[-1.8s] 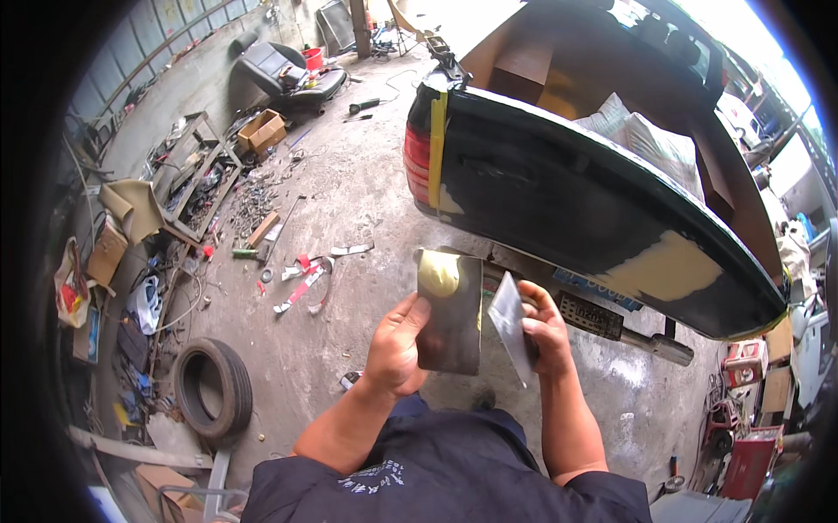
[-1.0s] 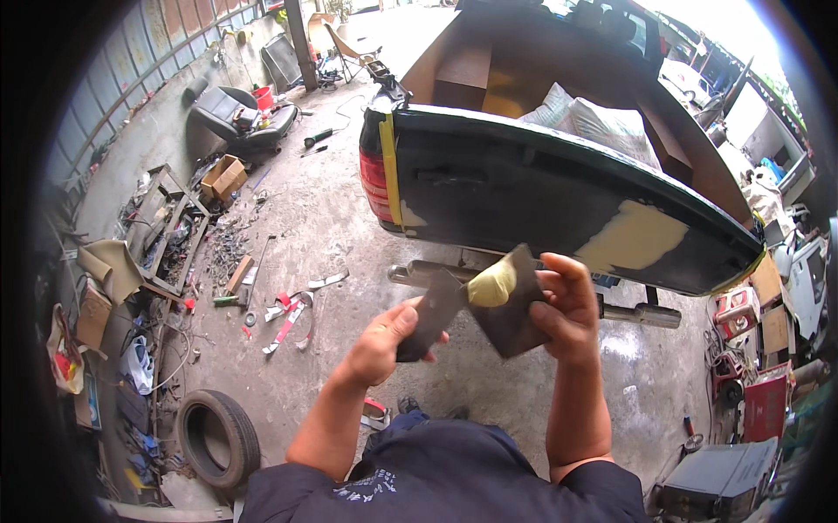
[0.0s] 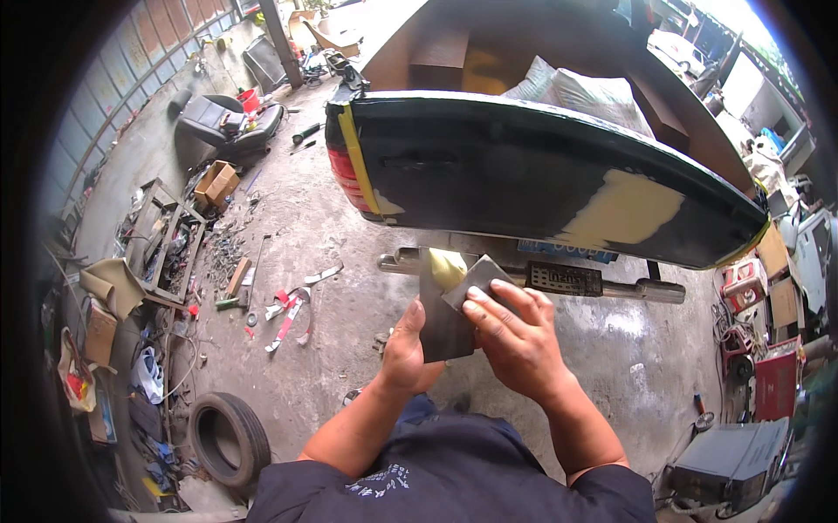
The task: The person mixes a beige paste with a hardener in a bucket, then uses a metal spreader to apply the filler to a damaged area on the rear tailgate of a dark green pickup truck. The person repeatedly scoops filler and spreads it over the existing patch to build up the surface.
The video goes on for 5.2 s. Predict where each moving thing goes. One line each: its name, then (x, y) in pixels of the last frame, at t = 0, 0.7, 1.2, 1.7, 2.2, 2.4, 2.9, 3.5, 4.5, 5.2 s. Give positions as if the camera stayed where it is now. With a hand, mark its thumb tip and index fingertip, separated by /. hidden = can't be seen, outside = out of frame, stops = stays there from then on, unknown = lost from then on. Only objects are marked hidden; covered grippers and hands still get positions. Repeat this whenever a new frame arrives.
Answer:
wide metal filler scraper: (445, 306) (499, 265) (547, 304) (508, 325) (495, 319) (493, 319) (494, 318) (489, 312) (485, 315) (512, 297)
narrow metal spreader blade: (482, 290) (592, 321) (639, 309) (639, 238) (627, 225) (616, 228) (644, 219) (603, 225) (634, 236) (599, 242)
left hand: (410, 300)/(452, 284) (468, 243)/(507, 245) (526, 282)/(550, 292) (492, 305)/(510, 315) (480, 298)/(498, 310) (479, 297)/(494, 311) (480, 295)/(497, 310) (476, 289)/(491, 304) (472, 292)/(488, 307) (498, 272)/(517, 289)
right hand: (486, 332)/(471, 311) (601, 330)/(601, 304) (642, 312)/(641, 297) (630, 247)/(639, 232) (613, 231)/(624, 220) (601, 235)/(614, 223) (628, 224)/(645, 215) (586, 233)/(605, 222) (620, 236)/(640, 231) (587, 252)/(604, 238)

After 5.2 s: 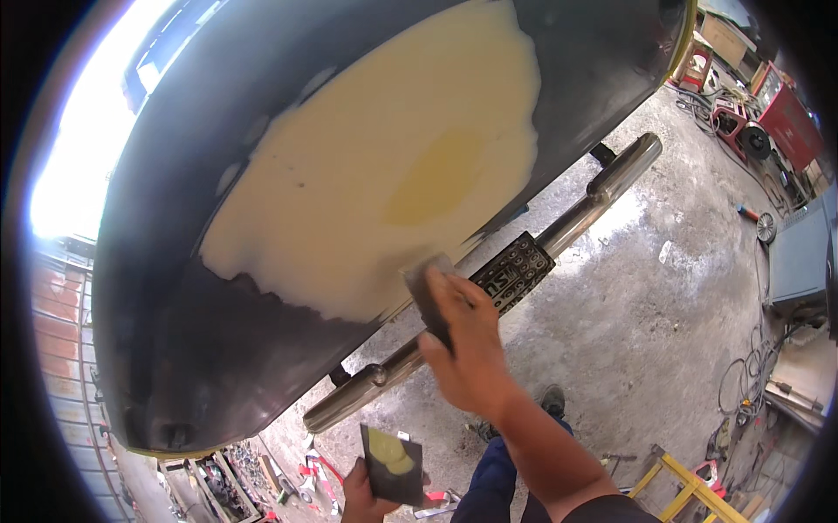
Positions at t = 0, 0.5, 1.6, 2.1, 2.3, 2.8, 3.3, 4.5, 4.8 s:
wide metal filler scraper: (393, 465) (421, 379) (381, 440) (360, 433) (359, 434) (334, 438) (331, 446) stops
narrow metal spreader blade: (433, 297) (517, 354) (483, 180) (433, 258) (466, 254) (419, 206) (484, 187) (459, 166) (495, 185)
left hand: (348, 457)/(396, 441) (365, 390)/(417, 350) (334, 430)/(391, 414) (313, 420)/(368, 409) (309, 420)/(365, 408) (283, 425)/(335, 405) (282, 431)/(334, 413) stops
right hand: (426, 339)/(435, 280) (517, 397)/(513, 346) (465, 210)/(486, 162) (414, 285)/(435, 244) (451, 285)/(477, 235) (395, 254)/(417, 195) (456, 231)/(482, 173) (429, 222)/(442, 162) (479, 226)/(504, 167)

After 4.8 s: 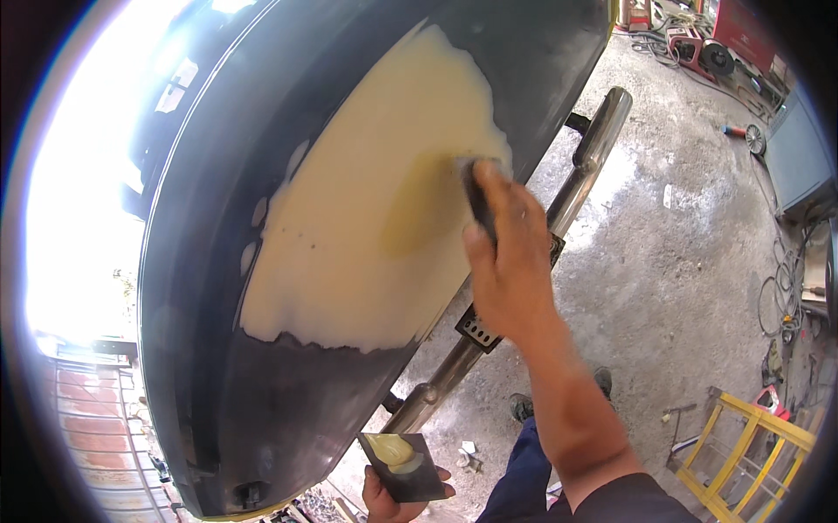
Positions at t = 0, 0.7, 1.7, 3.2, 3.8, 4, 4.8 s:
wide metal filler scraper: (403, 467) (404, 467) (414, 436) (380, 449) (404, 439) (403, 429) (386, 454)
narrow metal spreader blade: (479, 194) (418, 281) (463, 424) (440, 262) (469, 370) (510, 310) (431, 242)
left hand: (355, 467)/(398, 437) (357, 464)/(399, 436) (370, 421)/(415, 411) (334, 440)/(379, 425) (354, 426)/(405, 408) (354, 424)/(407, 395) (345, 448)/(377, 425)
right hand: (476, 234)/(482, 175) (422, 325)/(410, 280) (490, 447)/(445, 410) (438, 280)/(460, 236) (479, 401)/(462, 356) (505, 337)/(509, 295) (415, 278)/(436, 228)

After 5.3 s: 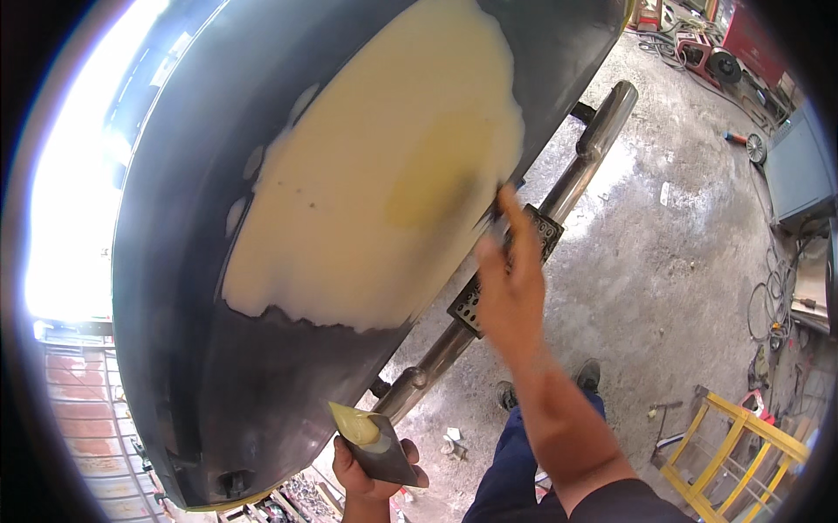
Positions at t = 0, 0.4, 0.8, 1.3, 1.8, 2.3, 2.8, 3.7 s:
wide metal filler scraper: (375, 445) (377, 444) (406, 438) (395, 445) (398, 438) (399, 437) (410, 399) (424, 362)
narrow metal spreader blade: (500, 216) (432, 256) (443, 397) (490, 160) (481, 248) (427, 270) (506, 349) (465, 386)
left hand: (329, 441)/(368, 414) (331, 438)/(370, 413) (365, 415)/(408, 411) (353, 430)/(397, 415) (355, 422)/(397, 411) (354, 423)/(397, 407) (351, 399)/(410, 365) (465, 428)/(436, 372)
right hand: (484, 244)/(505, 197) (418, 291)/(436, 235) (470, 440)/(432, 401) (481, 194)/(501, 142) (470, 283)/(484, 233) (421, 312)/(430, 255) (516, 377)/(498, 335) (482, 424)/(460, 411)

